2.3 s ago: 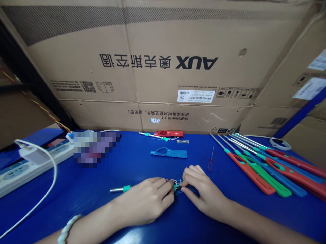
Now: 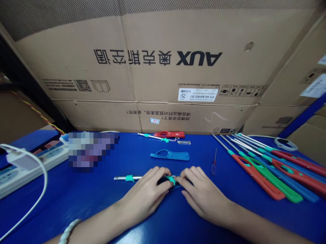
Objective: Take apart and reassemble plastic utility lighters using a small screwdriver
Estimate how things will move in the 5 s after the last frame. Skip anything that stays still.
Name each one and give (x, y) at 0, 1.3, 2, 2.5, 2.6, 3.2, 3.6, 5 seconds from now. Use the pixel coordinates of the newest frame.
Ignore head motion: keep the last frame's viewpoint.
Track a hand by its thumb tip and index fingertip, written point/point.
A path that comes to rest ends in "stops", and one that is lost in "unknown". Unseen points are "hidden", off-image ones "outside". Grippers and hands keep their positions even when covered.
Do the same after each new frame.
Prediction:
blue lighter casing half: (171, 155) (171, 155) (169, 156) (168, 156) (167, 156) (168, 159) (186, 146) (180, 168)
left hand: (166, 187)/(173, 188) (165, 187)/(172, 187) (164, 187)/(172, 186) (164, 187)/(172, 186) (164, 187)/(172, 186) (165, 187)/(171, 186) (163, 187)/(172, 186) (165, 195)/(173, 186)
right hand: (184, 190)/(174, 182) (185, 176)/(178, 177) (182, 159)/(178, 153) (183, 157)/(178, 152) (183, 156)/(179, 154) (187, 157)/(183, 160) (200, 156)/(200, 159) (193, 174)/(192, 178)

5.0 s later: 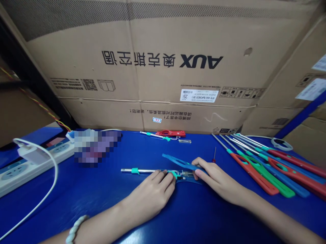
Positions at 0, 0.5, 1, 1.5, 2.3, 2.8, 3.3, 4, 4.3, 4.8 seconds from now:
blue lighter casing half: (182, 163) (180, 168) (184, 164) (182, 171) (180, 172) stops
left hand: (168, 188)/(175, 181) (170, 192)/(176, 180) (170, 194)/(177, 181) (180, 206)/(181, 186) (182, 209)/(180, 188) (182, 209)/(179, 187) (182, 209)/(179, 187) (182, 209)/(180, 187) (182, 209)/(180, 187) (172, 194)/(177, 184)
right hand: (194, 169)/(193, 173) (190, 172)/(189, 172) (193, 167)/(192, 167) (191, 172)/(189, 172) (188, 173)/(186, 174) (188, 174)/(185, 175) (188, 173)/(184, 173) (188, 174)/(184, 173) (187, 176)/(184, 173) (187, 178)/(184, 171)

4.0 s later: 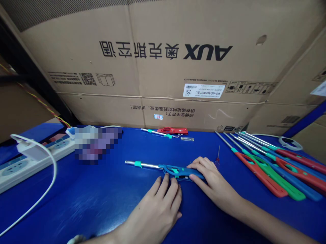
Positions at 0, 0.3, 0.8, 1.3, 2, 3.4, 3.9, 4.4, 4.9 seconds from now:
blue utility lighter body with metal nozzle: (175, 174) (175, 174) (175, 174) (175, 176) (174, 180) (190, 163) (177, 182) (176, 185) (181, 188)
blue lighter casing half: (182, 171) (181, 172) (182, 173) (182, 175) (181, 178) (197, 165) (185, 183) (184, 186) (187, 190)
left hand: (184, 210)/(182, 187) (184, 210)/(182, 187) (174, 194)/(179, 184) (169, 178)/(172, 170) (166, 180)/(170, 177) (157, 155)/(157, 148) (172, 180)/(173, 179) (174, 184)/(170, 188) (178, 189)/(179, 179)
right hand: (190, 173)/(187, 172) (190, 176)/(186, 172) (190, 178)/(186, 171) (190, 180)/(186, 171) (193, 183)/(194, 181) (199, 169)/(205, 170) (198, 188)/(195, 182) (198, 189)/(192, 182) (192, 186)/(188, 177)

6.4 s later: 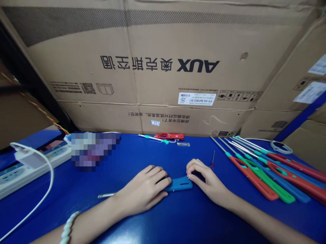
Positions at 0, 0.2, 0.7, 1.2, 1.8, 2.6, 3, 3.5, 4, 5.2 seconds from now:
small red-handled screwdriver: (212, 163) (212, 163) (212, 163) (215, 155) (220, 160) (210, 167) (206, 177) (199, 177) (196, 170) (202, 173)
right hand: (188, 173)/(191, 179) (188, 175)/(190, 181) (188, 177)/(188, 178) (216, 167)/(204, 169) (213, 163)/(212, 161) (210, 166)/(207, 163) (207, 178)/(200, 175) (198, 169)/(191, 161) (198, 164)/(186, 152) (196, 169)/(183, 153)

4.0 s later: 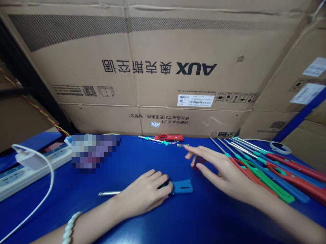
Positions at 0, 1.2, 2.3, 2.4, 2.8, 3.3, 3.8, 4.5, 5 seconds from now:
right hand: (197, 164)/(185, 152) (196, 169)/(183, 153) (195, 168)/(187, 163) (197, 167)/(184, 160) (197, 164)/(185, 155) (199, 163)/(189, 156) (200, 166)/(185, 154) (197, 167)/(184, 158) (193, 172)/(194, 172)

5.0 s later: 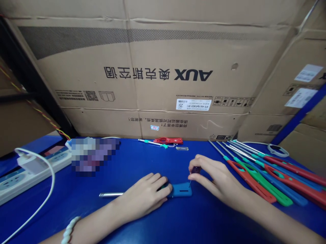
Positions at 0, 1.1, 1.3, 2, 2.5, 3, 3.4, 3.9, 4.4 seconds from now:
blue utility lighter body with metal nozzle: (173, 191) (174, 192) (173, 191) (175, 191) (190, 185) (227, 180) (233, 178) (228, 171) (238, 183)
blue lighter casing half: (176, 192) (177, 192) (177, 192) (182, 195) (193, 189) (235, 191) (242, 189) (232, 174) (249, 191)
small red-handled screwdriver: (194, 173) (196, 173) (197, 169) (207, 174) (215, 168) (210, 165) (206, 164) (201, 161) (200, 161)
left hand: (166, 195)/(170, 190) (165, 195)/(171, 190) (163, 193)/(172, 188) (168, 210)/(176, 205) (168, 209)/(176, 205) (167, 209)/(174, 205) stops
right hand: (191, 174)/(192, 175) (187, 176)/(192, 177) (189, 167)/(194, 171) (179, 205)/(175, 189) (191, 187)/(193, 188) (217, 161)/(216, 163) (213, 159)/(215, 161) (200, 182)/(202, 185) (226, 173)/(214, 161)

